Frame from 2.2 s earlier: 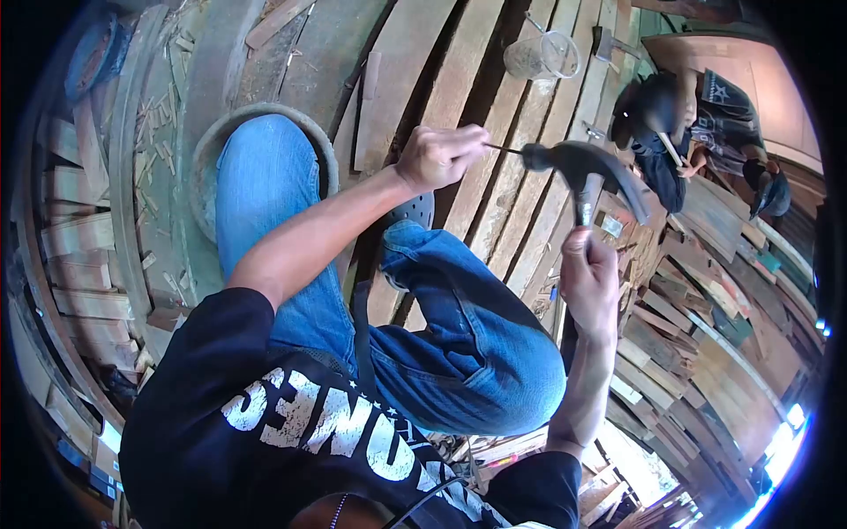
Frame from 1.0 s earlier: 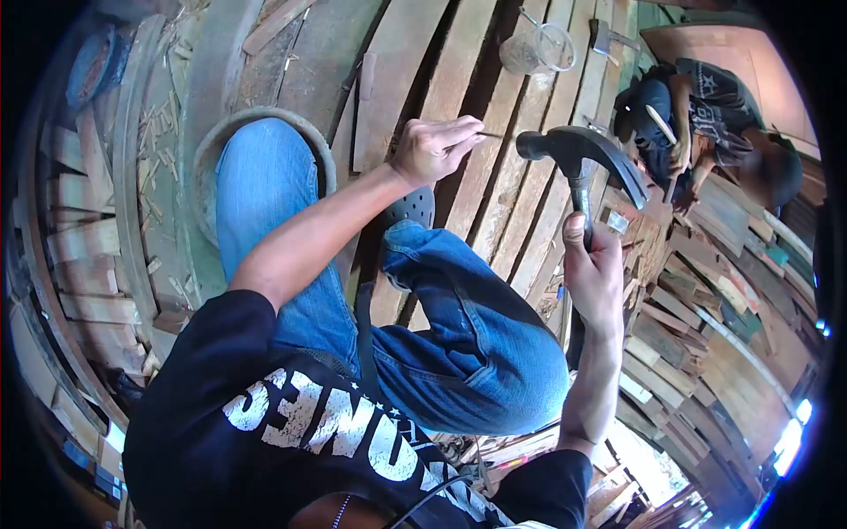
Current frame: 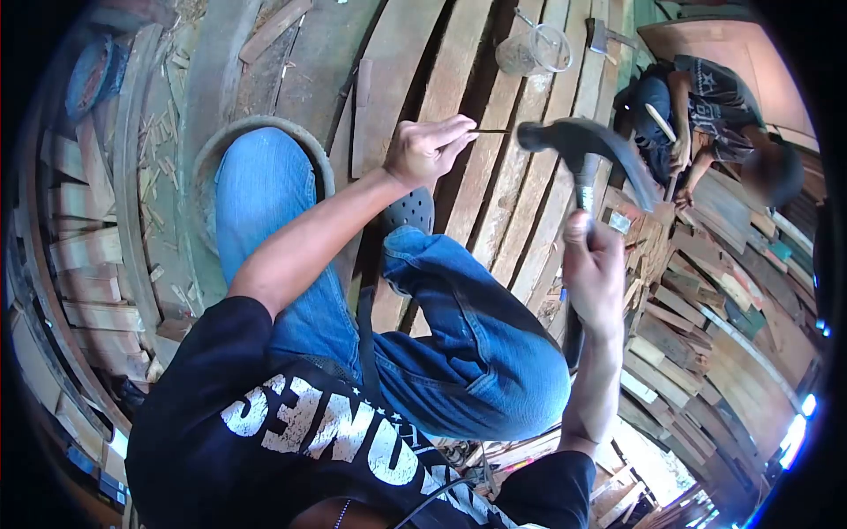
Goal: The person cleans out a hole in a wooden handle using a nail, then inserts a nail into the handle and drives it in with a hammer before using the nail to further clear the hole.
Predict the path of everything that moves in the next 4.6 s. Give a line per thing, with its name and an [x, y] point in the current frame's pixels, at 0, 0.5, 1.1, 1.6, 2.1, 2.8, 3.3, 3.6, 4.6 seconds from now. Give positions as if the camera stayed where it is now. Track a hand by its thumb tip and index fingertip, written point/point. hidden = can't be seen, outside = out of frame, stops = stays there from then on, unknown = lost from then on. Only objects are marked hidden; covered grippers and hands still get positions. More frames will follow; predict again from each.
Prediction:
claw hammer: [585, 192] [572, 188] [596, 193] [603, 191] [603, 184] [644, 194] [526, 146] [538, 140] [744, 315]
round wooden handle: [443, 142] [449, 146] [446, 147] [442, 141] [447, 144] [446, 144] [451, 143] [451, 136] [466, 136]
long dark nail: [491, 131] [491, 136] [493, 136] [487, 121] [492, 128] [485, 134] [488, 141] [489, 134] [678, 216]
left hand: [470, 132]/[472, 119] [473, 139]/[475, 130] [474, 140]/[472, 131] [468, 134]/[466, 125] [471, 132]/[473, 122] [473, 137]/[473, 127] [469, 139]/[475, 125] [472, 148]/[474, 118] [494, 154]/[501, 116]
right hand: [568, 208]/[568, 259] [555, 203]/[564, 254] [572, 202]/[566, 255] [582, 207]/[577, 259] [581, 196]/[579, 253] [630, 196]/[610, 253] [483, 153]/[494, 136] [501, 138]/[504, 130] [732, 260]/[720, 231]

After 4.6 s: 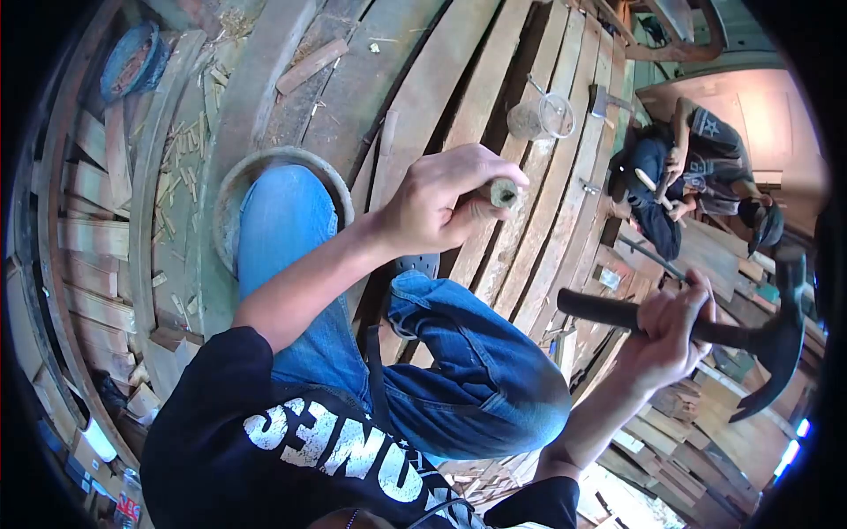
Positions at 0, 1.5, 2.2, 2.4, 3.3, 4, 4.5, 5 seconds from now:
claw hammer: [715, 333] [615, 272] [535, 262] stops
round wooden handle: [495, 194] [536, 263] [587, 270] [592, 277] [523, 303] [453, 295] [491, 299] [461, 303]
long dark nail: [652, 258] [569, 248] [612, 243] [614, 250] [555, 321] [516, 322] [518, 319] [520, 315]
left hand: [514, 210]/[522, 181] [569, 270]/[553, 278] [607, 257]/[604, 247] [611, 268]/[610, 258] [560, 294]/[527, 300] [506, 301]/[493, 295] [514, 281]/[486, 308] [506, 293]/[493, 302]
right hand: [698, 288]/[688, 267] [615, 287]/[617, 273] [552, 249]/[556, 246] [617, 259]/[606, 243] [567, 332]/[575, 331] [532, 330]/[539, 330] [595, 301]/[595, 293] [534, 321]/[539, 323]

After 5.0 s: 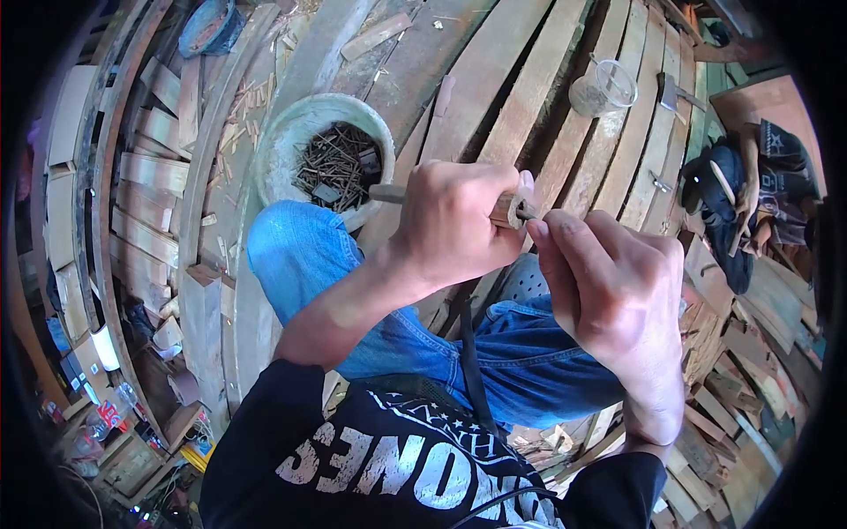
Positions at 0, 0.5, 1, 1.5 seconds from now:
round wooden handle: [457, 202] [449, 198] [484, 188] [452, 183]
long dark nail: [531, 218] [526, 212] [521, 205] [518, 200]
left hand: [521, 202]/[498, 206] [522, 169]/[503, 194] [536, 167]/[478, 193] [522, 160]/[494, 185]
right hand: [554, 235]/[560, 232] [579, 172]/[584, 175] [545, 221]/[568, 254] [535, 218]/[554, 254]

